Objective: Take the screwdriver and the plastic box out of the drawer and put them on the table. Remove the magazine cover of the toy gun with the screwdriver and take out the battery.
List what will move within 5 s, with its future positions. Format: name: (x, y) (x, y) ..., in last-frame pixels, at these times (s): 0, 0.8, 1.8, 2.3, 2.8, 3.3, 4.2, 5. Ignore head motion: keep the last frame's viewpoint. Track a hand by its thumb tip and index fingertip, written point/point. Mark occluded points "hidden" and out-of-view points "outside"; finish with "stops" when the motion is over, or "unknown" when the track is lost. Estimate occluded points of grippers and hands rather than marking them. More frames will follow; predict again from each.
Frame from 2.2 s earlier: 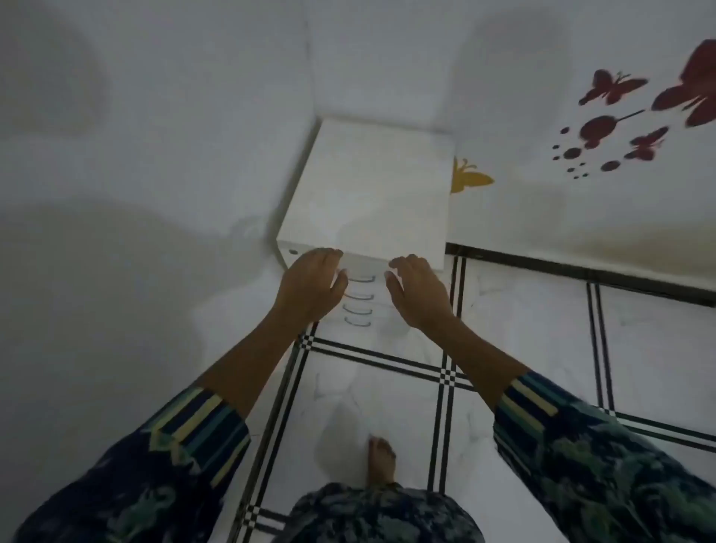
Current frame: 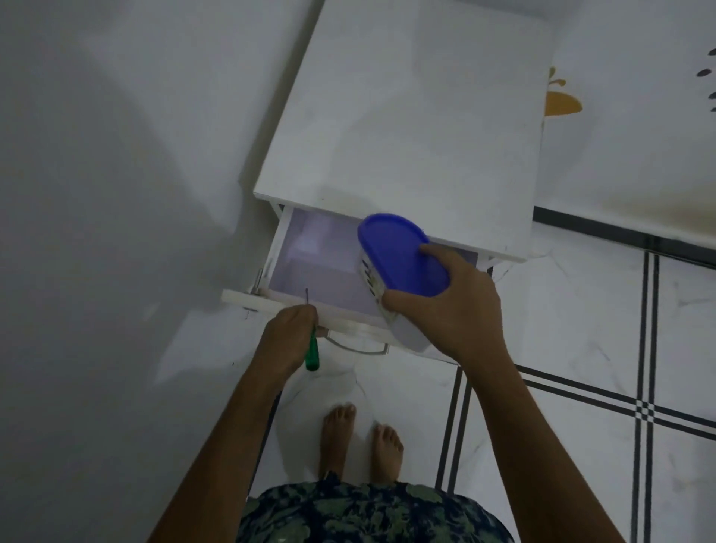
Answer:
green-handled screwdriver: (311, 341) (336, 257) outside outside outside outside outside outside
clear plastic box with blue lid: (401, 274) (443, 222) outside hidden outside outside outside outside
white drawer with metal handle: (349, 319) (376, 244) stops
left hand: (309, 317)/(315, 331) (340, 235)/(355, 233) unknown
right hand: (377, 296)/(416, 242) (419, 242)/(476, 208) unknown

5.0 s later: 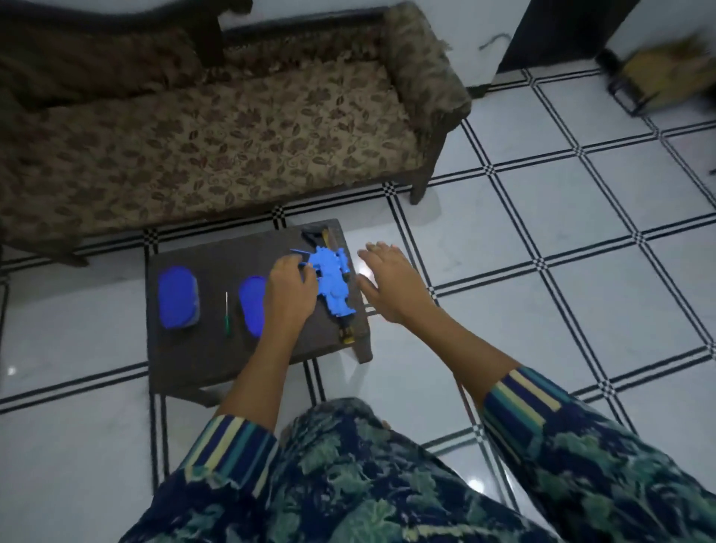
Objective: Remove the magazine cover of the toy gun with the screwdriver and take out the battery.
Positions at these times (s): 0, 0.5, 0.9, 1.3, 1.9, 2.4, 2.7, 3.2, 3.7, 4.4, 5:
green-handled screwdriver: (227, 315) (227, 315) (227, 315) (227, 315) (227, 315) (227, 315) (228, 311) (229, 305) (269, 246) (282, 249) (280, 245)
left hand: (307, 265)/(301, 262) (318, 207)/(308, 211) (284, 166)/(279, 177) (244, 164)/(242, 176) (224, 228)/(231, 241) (247, 275)/(253, 282) (243, 281)/(248, 294) (250, 258)/(252, 269) (275, 226)/(290, 246) (286, 243)/(298, 261) (283, 243)/(294, 263)
right hand: (362, 273)/(363, 248) (372, 194)/(364, 183) (316, 136)/(300, 131) (247, 119)/(227, 123) (210, 192)/(194, 210) (235, 275)/(234, 291) (231, 296)/(233, 309) (226, 303)/(228, 305) (271, 245)/(262, 253) (284, 250)/(281, 257) (283, 245)/(279, 253)

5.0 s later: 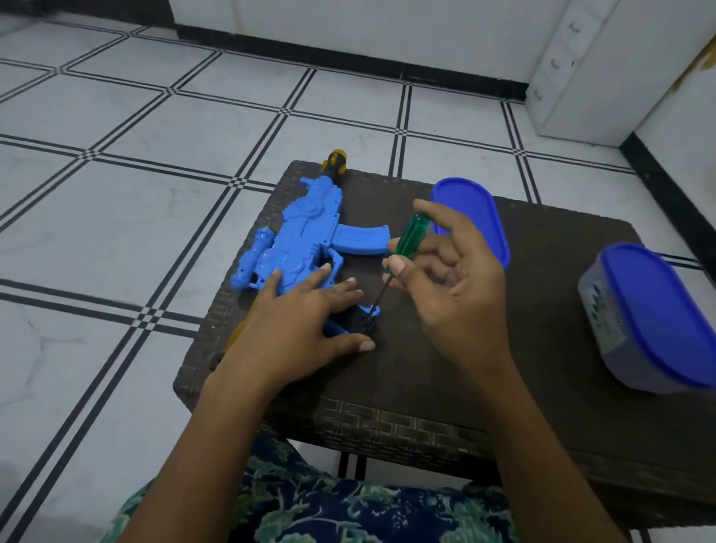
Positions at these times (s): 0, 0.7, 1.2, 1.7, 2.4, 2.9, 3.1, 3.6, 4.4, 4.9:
green-handled screwdriver: (402, 255) (389, 256) (391, 266) (385, 272) (385, 273) (389, 273) (385, 274) (398, 265) (390, 274) (385, 271)
left hand: (377, 339)/(369, 282) (371, 343)/(369, 285) (370, 341)/(368, 285) (352, 309)/(367, 285) stops
right hand: (394, 259)/(415, 207) (380, 261)/(395, 204) (404, 239)/(402, 208) (399, 235)/(394, 219) (394, 240)/(400, 218) (404, 239)/(399, 216) (382, 246)/(392, 219) (402, 239)/(412, 212) (395, 245)/(401, 217) (384, 250)/(390, 217)

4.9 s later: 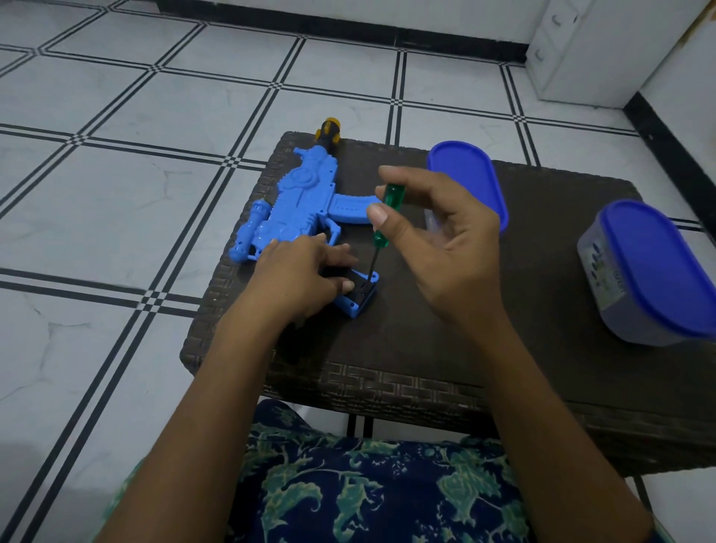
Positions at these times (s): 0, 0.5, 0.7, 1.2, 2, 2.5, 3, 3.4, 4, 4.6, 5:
green-handled screwdriver: (381, 233) (384, 230) (378, 237) (388, 229) (445, 232) (476, 283) (467, 296) (473, 305) stops
black plastic battery cover: (358, 290) (358, 290) (358, 290) (358, 290) (358, 290) (358, 290) (358, 290) (358, 290) (377, 276) (528, 307) (549, 346)
left hand: (350, 280)/(361, 251) (350, 280)/(361, 250) (348, 279)/(361, 251) (349, 278)/(362, 251) (350, 271)/(360, 251) (379, 304)/(360, 255) (377, 293)/(362, 259) (377, 292)/(357, 270) (368, 263)/(355, 273) (356, 303)/(357, 257) (391, 303)/(379, 260)
right hand: (380, 212)/(385, 178) (395, 207)/(393, 171) (372, 214)/(385, 180) (398, 201)/(402, 167) (466, 205)/(478, 189) (506, 280)/(519, 260) (495, 316)/(485, 286) (424, 287)/(420, 262) (382, 292)/(365, 266) (486, 304)/(495, 294) (464, 296)/(490, 283)

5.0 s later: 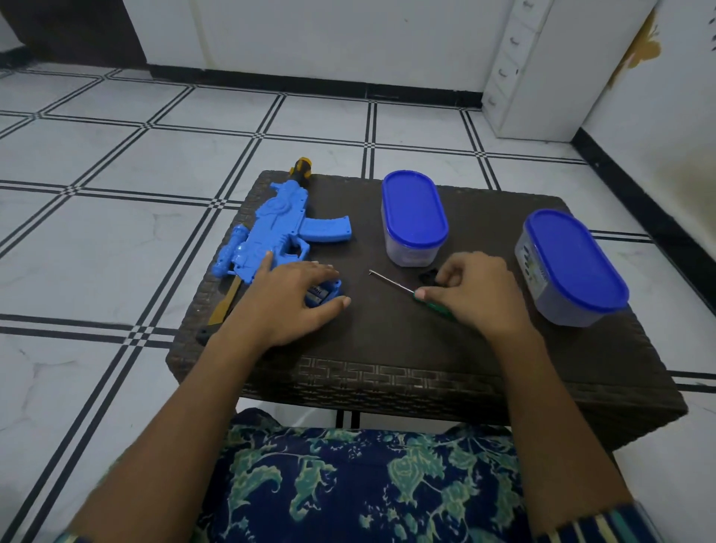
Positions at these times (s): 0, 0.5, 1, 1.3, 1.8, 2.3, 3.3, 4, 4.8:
green-handled screwdriver: (417, 294) (417, 279) (377, 262) (374, 257) (357, 249) (360, 252) (370, 251) (443, 235) (342, 259)
white AA battery: (318, 292) (318, 292) (318, 292) hidden hidden hidden (320, 275) hidden hidden
left hand: (347, 297)/(341, 268) (347, 293)/(340, 270) (337, 311)/(331, 264) (352, 306)/(336, 255) (345, 296)/(336, 255) (345, 298)/(336, 258) (330, 278)/(330, 262) (401, 306)/(382, 251) (331, 310)/(312, 249)
right hand: (415, 293)/(436, 281) (421, 291)/(429, 288) (368, 266)/(371, 260) (363, 257)/(367, 263) (344, 244)/(357, 259) (351, 237)/(363, 256) (371, 234)/(370, 244) (448, 218)/(443, 226) (328, 249)/(349, 265)

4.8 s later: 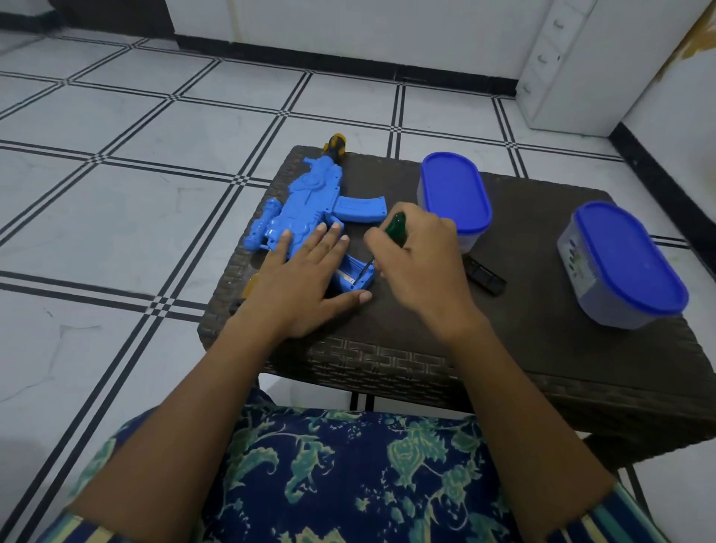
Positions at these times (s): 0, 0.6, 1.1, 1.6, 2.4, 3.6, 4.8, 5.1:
green-handled screwdriver: (389, 237) (389, 223) (412, 238) (414, 234) (500, 214) (442, 265) (443, 281) (443, 281)
blue toy gun: (304, 209) (304, 209) (304, 209) (304, 209) (304, 209) (304, 209) (319, 186) (330, 161)
left hand: (367, 291)/(347, 227) (370, 287)/(349, 227) (371, 283)/(350, 226) (367, 271)/(351, 232) (414, 293)/(410, 286) (371, 274)/(356, 242) (296, 250)/(287, 200) (291, 251)/(291, 205)
right hand: (372, 226)/(391, 245) (370, 221)/(383, 239) (395, 230)/(398, 242) (406, 220)/(406, 231) (498, 200)/(493, 209) (445, 277)/(436, 272) (327, 283)/(337, 247) (319, 281)/(327, 237)

